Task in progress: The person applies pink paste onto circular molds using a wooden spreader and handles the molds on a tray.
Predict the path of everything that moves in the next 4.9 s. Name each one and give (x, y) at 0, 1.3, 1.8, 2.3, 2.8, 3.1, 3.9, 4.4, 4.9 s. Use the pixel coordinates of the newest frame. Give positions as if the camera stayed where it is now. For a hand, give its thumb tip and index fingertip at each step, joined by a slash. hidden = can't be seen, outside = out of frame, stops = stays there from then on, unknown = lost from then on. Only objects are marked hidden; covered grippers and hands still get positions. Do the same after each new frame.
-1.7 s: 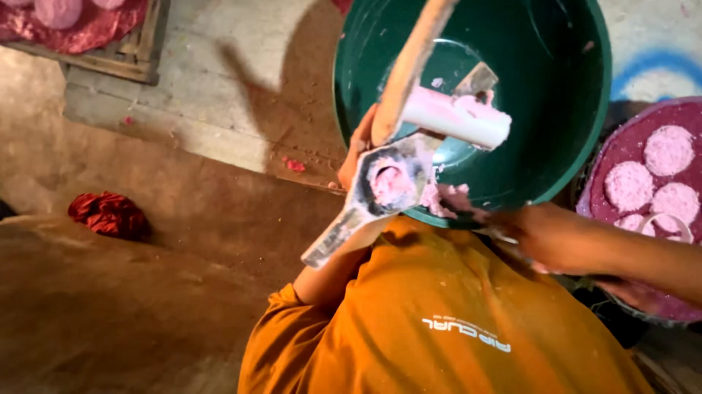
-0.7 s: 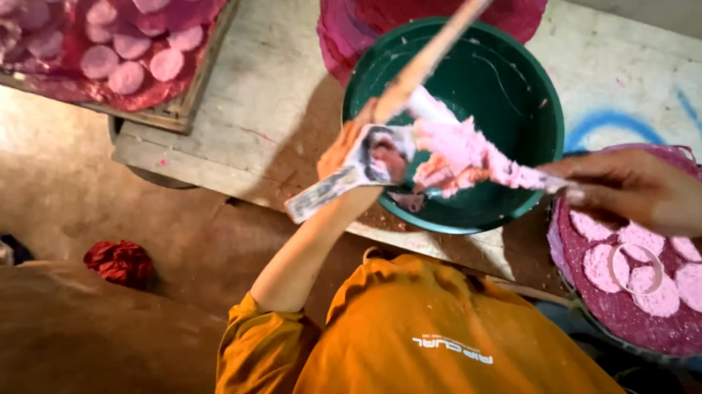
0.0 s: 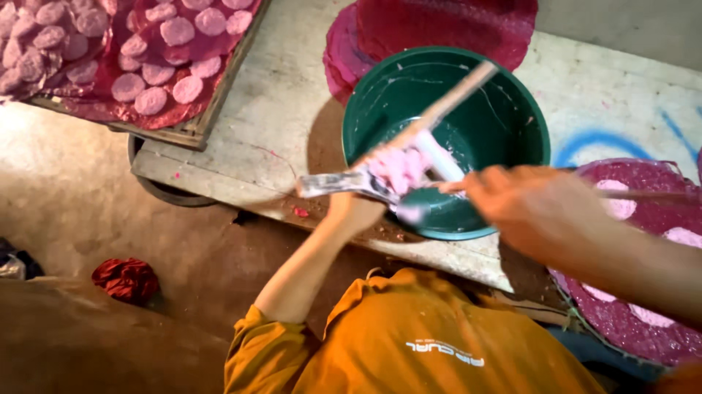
wooden dough press with brass nozzle: (393, 170) (423, 162) (420, 162) (425, 155) (417, 139) (395, 107) (351, 132) (501, 171) outside
wooden spreader: (537, 190) (537, 189) (567, 171) (575, 178) (458, 132) (443, 213) (435, 220) (543, 218) (543, 218)
left hand: (413, 178)/(399, 170) (432, 167)/(424, 119) (439, 177)/(434, 142) (439, 179)/(426, 123) (438, 154)/(419, 117) (418, 125)/(383, 76) (373, 156)/(352, 128) (495, 234)/(504, 225) (688, 324)/(680, 293)
right hand: (497, 190)/(479, 182) (458, 192)/(449, 176) (489, 190)/(476, 177) (504, 184)/(501, 178) (502, 178)/(484, 128) (468, 225)/(455, 193) (461, 239)/(446, 215) (678, 175)/(634, 139) outside

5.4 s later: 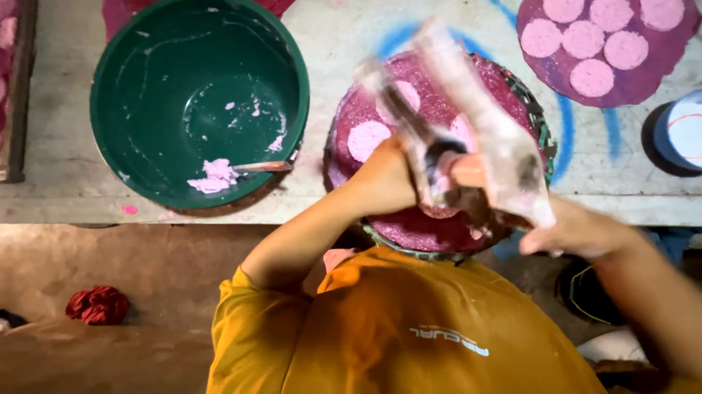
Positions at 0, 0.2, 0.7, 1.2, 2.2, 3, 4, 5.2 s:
wooden dough press with brass nozzle: (466, 164) (532, 149) (671, 176) outside (520, 146) (429, 129) (389, 113) (429, 90)
white ring mold: (419, 181) (412, 175) (429, 96) (441, 73) (368, 158) (399, 154) stops
round woven tray with magenta liner: (439, 153) (439, 153) (439, 153) (448, 145) (461, 124) stops
left hand: (447, 189)/(451, 153) (411, 158)/(405, 136) (400, 77)/(401, 83) (401, 58)/(402, 58) (373, 187)/(348, 129) (314, 86)/(329, 64) (278, 56)/(295, 56) (334, 4)/(354, 23)
right hand: (516, 241)/(467, 167) (534, 237)/(516, 175) (620, 256)/(615, 186) (647, 265)/(646, 202) (494, 232)/(480, 167) (503, 130)/(497, 166) (437, 130)/(452, 161) (493, 89)/(523, 134)

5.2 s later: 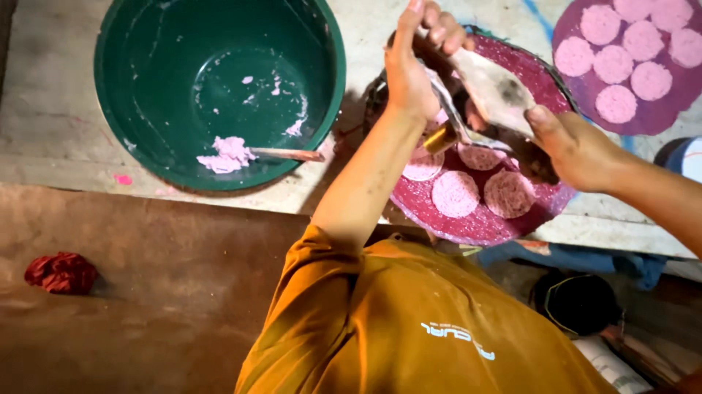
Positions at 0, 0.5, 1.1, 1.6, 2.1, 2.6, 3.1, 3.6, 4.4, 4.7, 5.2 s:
wooden dough press with brass nozzle: (483, 104) (492, 85) (516, 90) (553, 86) (517, 376) (261, 208) (255, 180) (277, 186) (266, 182) (251, 170) (193, 202)
right hand: (538, 112)/(554, 158) (537, 96)/(540, 131) (564, 112)/(563, 156) (593, 129)/(594, 136) outside/(581, 306) (410, 236)/(416, 212) (296, 184)/(290, 145) (272, 217)/(263, 221) (309, 209)/(284, 231) (319, 215)/(288, 220) (421, 205)/(426, 178)

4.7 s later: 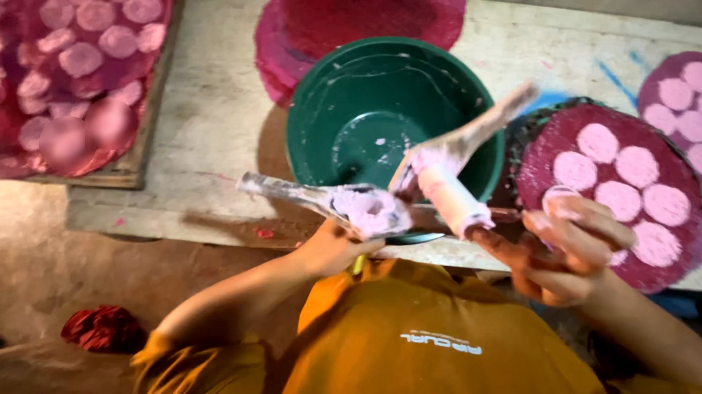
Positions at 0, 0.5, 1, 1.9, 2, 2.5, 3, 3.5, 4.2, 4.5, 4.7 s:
wooden dough press with brass nozzle: (397, 206) (397, 232) (397, 236) (243, 158) (219, 160) (207, 182) (192, 175) (239, 185) (252, 201) (200, 235) (205, 254)
green plastic basin: (395, 134) (395, 134) (395, 134) (389, 137) (376, 134) (357, 127) stops
white ring mold: (563, 204) (563, 204) (563, 204) (563, 204) (563, 204) (563, 204) (576, 204) (641, 185) hidden hidden hidden
partly formed pink dough disc: (585, 202) (585, 202) (585, 202) (585, 202) (585, 202) (585, 202) (585, 202) (585, 202) (624, 182) (586, 182) (535, 189)
left hand: (387, 242)/(391, 218) (393, 209)/(391, 189) (395, 213)/(389, 172) (279, 196)/(279, 180) (265, 196)/(259, 176) (248, 211)/(228, 185) (232, 198)/(229, 194) (275, 211)/(265, 202) (289, 228)/(284, 216) (266, 268)/(254, 260) (264, 268)/(247, 261)
right hand: (522, 244)/(501, 248) (567, 239)/(571, 214) (546, 231)/(540, 219) (465, 236)/(472, 198) (455, 236)/(459, 195) (479, 236)/(474, 230) (554, 230)/(601, 185) (601, 204)/(654, 174) (601, 201)/(621, 172) (590, 204)/(582, 177) (533, 193)/(530, 175)

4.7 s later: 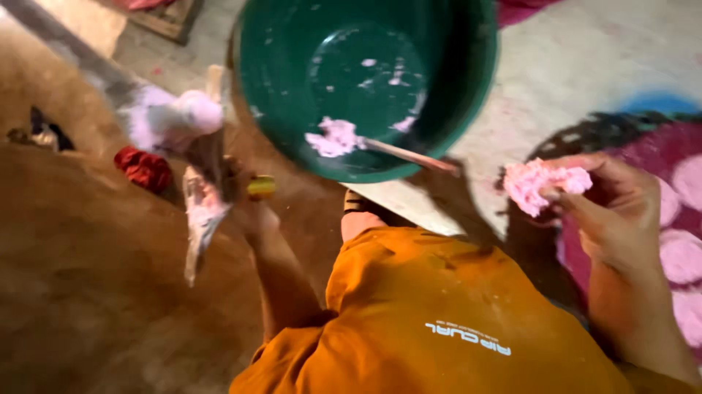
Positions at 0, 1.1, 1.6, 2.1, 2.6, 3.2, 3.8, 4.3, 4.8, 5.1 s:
wooden dough press with brass nozzle: (192, 148) (110, 35) (100, 7) (211, 74) (272, 156) (287, 158) (281, 159) (285, 158) stops
green plastic basin: (366, 60) (376, 51) (318, 43) (245, 23) stops
thin wooden skewer: hidden hidden hidden (329, 193) (331, 208) (336, 237) (287, 231) (294, 220) stops
left hand: (246, 179)/(233, 168) (169, 56)/(175, 48) (141, 2)/(157, 1) (243, 98)/(237, 79) (271, 142)/(248, 105) (284, 146)/(266, 111) (273, 144)/(256, 107) (276, 146)/(258, 111) stops
right hand: (547, 189)/(554, 166) (520, 94)/(522, 98) (482, 51)/(482, 45) (345, 188)/(347, 178) (381, 231)/(378, 211) (348, 239)/(330, 220) (291, 225)/(283, 222) (304, 222)/(288, 212) stops

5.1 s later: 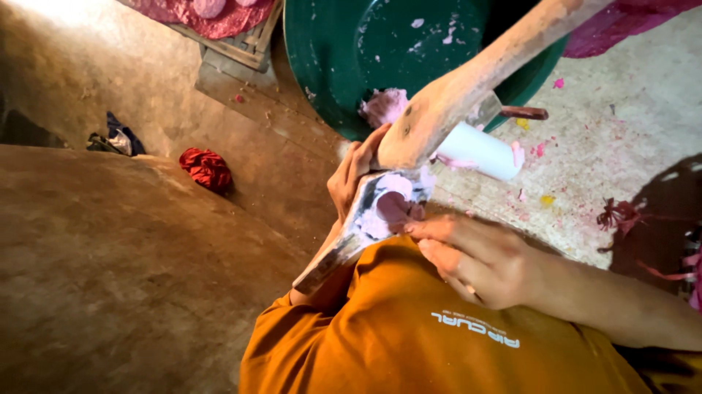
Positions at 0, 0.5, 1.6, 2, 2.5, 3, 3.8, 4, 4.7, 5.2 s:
wooden dough press with brass nozzle: (404, 177) (403, 178) (406, 178) (407, 177) (408, 175) (404, 171) (399, 139) (397, 139) (424, 156) (427, 156)
thin wooden skewer: (430, 250) (431, 247) (439, 242) (437, 239) (438, 234) (473, 240) (557, 166) (616, 192) (560, 178) (537, 173)
left hand: (394, 164)/(381, 126) (395, 165)/(380, 130) (401, 166)/(388, 130) (400, 166)/(388, 128) (403, 166)/(390, 130) (404, 175)/(382, 133) (405, 181)/(430, 148) (404, 189)/(441, 142) (431, 199)/(425, 168) (432, 196)/(429, 156)
right hand: (438, 248)/(429, 239) (440, 248)/(432, 240) (444, 243)/(437, 234) (442, 245)/(436, 235) (442, 240)/(433, 229) (476, 251)/(471, 240) (619, 162)/(627, 159) (602, 162)/(594, 159) (520, 161)/(521, 155) (531, 165)/(531, 141)

